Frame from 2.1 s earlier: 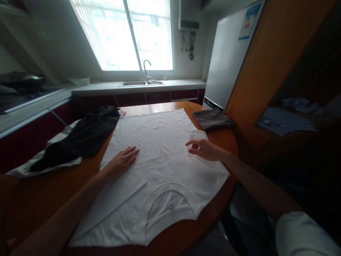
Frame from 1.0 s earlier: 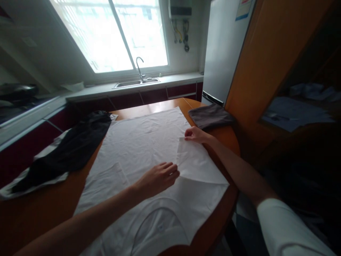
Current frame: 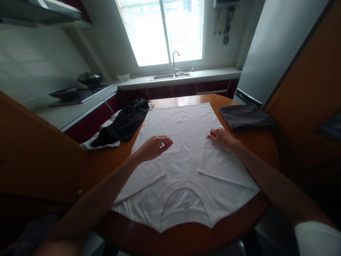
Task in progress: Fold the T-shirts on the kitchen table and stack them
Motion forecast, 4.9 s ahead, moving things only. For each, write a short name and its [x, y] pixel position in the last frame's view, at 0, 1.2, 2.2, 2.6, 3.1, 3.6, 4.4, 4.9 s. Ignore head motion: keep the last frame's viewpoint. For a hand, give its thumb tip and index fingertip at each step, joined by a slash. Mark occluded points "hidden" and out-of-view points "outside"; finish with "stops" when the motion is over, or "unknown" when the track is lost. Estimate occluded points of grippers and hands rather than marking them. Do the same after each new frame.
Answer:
white T-shirt: [182, 151] [180, 147] [180, 143] [180, 149] [180, 149] [180, 149] [183, 152] [182, 152]
left hand: [171, 144]/[173, 145] [196, 169]/[194, 171] [208, 155]/[212, 144] [205, 148]/[208, 138] [165, 148]/[167, 139] [166, 157]/[167, 147] [165, 156]/[167, 148] [159, 151]/[154, 142]
right hand: [208, 136]/[211, 137] [218, 122]/[217, 128] [228, 158]/[224, 143] [243, 145]/[240, 130] [199, 152]/[199, 141] [207, 145]/[208, 136] [209, 136]/[210, 137] [202, 143]/[201, 134]

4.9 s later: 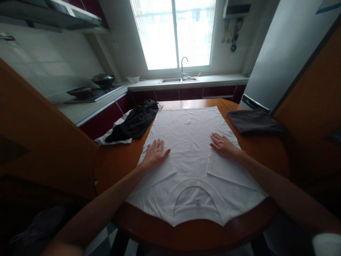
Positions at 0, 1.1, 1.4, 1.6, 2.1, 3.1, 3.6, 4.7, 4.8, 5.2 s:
white T-shirt: [191, 151] [191, 151] [191, 151] [191, 151] [191, 151] [191, 151] [191, 153] [192, 134] [191, 133] [191, 131]
left hand: [169, 149]/[164, 141] [171, 151]/[169, 141] [172, 152]/[170, 143] [172, 152]/[169, 141] [173, 175]/[174, 155] [146, 204]/[170, 196] [131, 198]/[139, 197] [152, 130]/[150, 131] [155, 131]/[153, 133] [156, 127]/[154, 128]

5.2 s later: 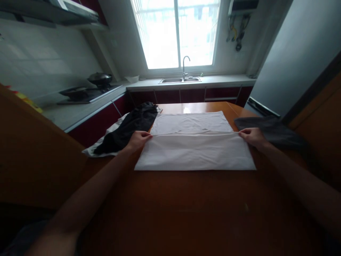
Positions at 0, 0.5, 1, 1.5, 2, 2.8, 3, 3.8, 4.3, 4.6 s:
white T-shirt: [194, 141] [194, 141] [193, 141] [193, 141] [193, 141] [193, 141] [193, 141] [192, 144] [192, 147] [195, 172]
left hand: [154, 137]/[151, 137] [154, 138]/[153, 137] [185, 141]/[187, 142] [188, 146]/[187, 137] [190, 151]/[189, 142] [161, 148]/[161, 141] [157, 150]/[157, 143] [135, 172]/[145, 168] [132, 176]/[139, 177] [112, 215]/[123, 211]
right hand: [239, 134]/[238, 135] [235, 135]/[235, 136] [205, 139]/[205, 136] [203, 142]/[203, 136] [202, 150]/[203, 141] [224, 147]/[224, 140] [225, 146]/[225, 139] [247, 170]/[240, 167] [255, 172]/[248, 171] [278, 202]/[272, 198]

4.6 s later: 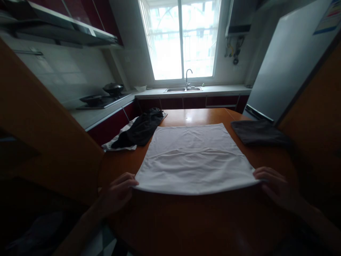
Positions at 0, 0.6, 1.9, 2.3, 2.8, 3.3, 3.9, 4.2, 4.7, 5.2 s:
white T-shirt: [194, 158] [196, 179] [194, 160] stops
left hand: [130, 188]/[138, 186] [107, 168]/[111, 167] [154, 141]/[153, 142] [155, 143]/[154, 145] [157, 145]/[154, 145] [155, 143]/[153, 144] [181, 150]/[181, 142] [193, 157]/[191, 147] [197, 159]/[196, 149] [182, 149]/[180, 141]
right hand: [261, 183]/[256, 180] [294, 162]/[273, 155] [232, 139]/[229, 138] [230, 141]/[229, 142] [231, 141]/[230, 142] [231, 142]/[231, 143] [209, 145]/[208, 137] [198, 156]/[199, 146] [210, 147]/[212, 140] [219, 142]/[222, 137]

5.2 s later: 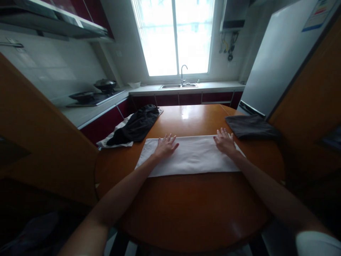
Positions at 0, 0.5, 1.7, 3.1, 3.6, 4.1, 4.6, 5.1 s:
white T-shirt: [191, 155] [191, 155] [191, 155] [191, 155] [191, 155] [189, 155] [190, 153] [179, 155]
left hand: [178, 144]/[176, 137] [191, 159]/[193, 149] [181, 148]/[179, 141] [198, 165]/[199, 152] [198, 165]/[199, 153] [198, 164]/[199, 153] [198, 162]/[199, 152] [198, 152]/[197, 139]
right hand: [214, 137]/[217, 131] [193, 159]/[192, 148] [197, 149]/[199, 141] [203, 146]/[204, 139] [223, 136]/[224, 134] [228, 141]/[233, 143] [227, 137]/[224, 131] [197, 143]/[199, 133]

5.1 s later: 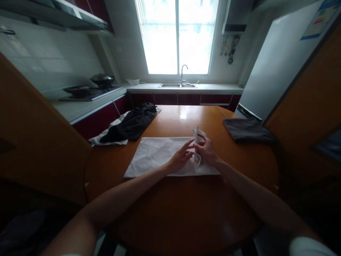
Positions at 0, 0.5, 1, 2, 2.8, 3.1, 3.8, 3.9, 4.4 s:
white T-shirt: [175, 156] [174, 155] [173, 155] [174, 154] [159, 157] stops
left hand: [194, 154]/[194, 140] [196, 154]/[194, 146] [196, 157]/[194, 147] [176, 146]/[175, 131] [141, 158]/[141, 147] [139, 157]/[140, 146] [152, 144]/[153, 138] stops
right hand: [194, 144]/[196, 134] [204, 137]/[200, 137] [206, 135]/[204, 139] [203, 138]/[200, 141] [184, 175]/[171, 166] [185, 175]/[171, 167] [185, 179]/[167, 172] [184, 184]/[168, 173] [164, 146]/[162, 137]

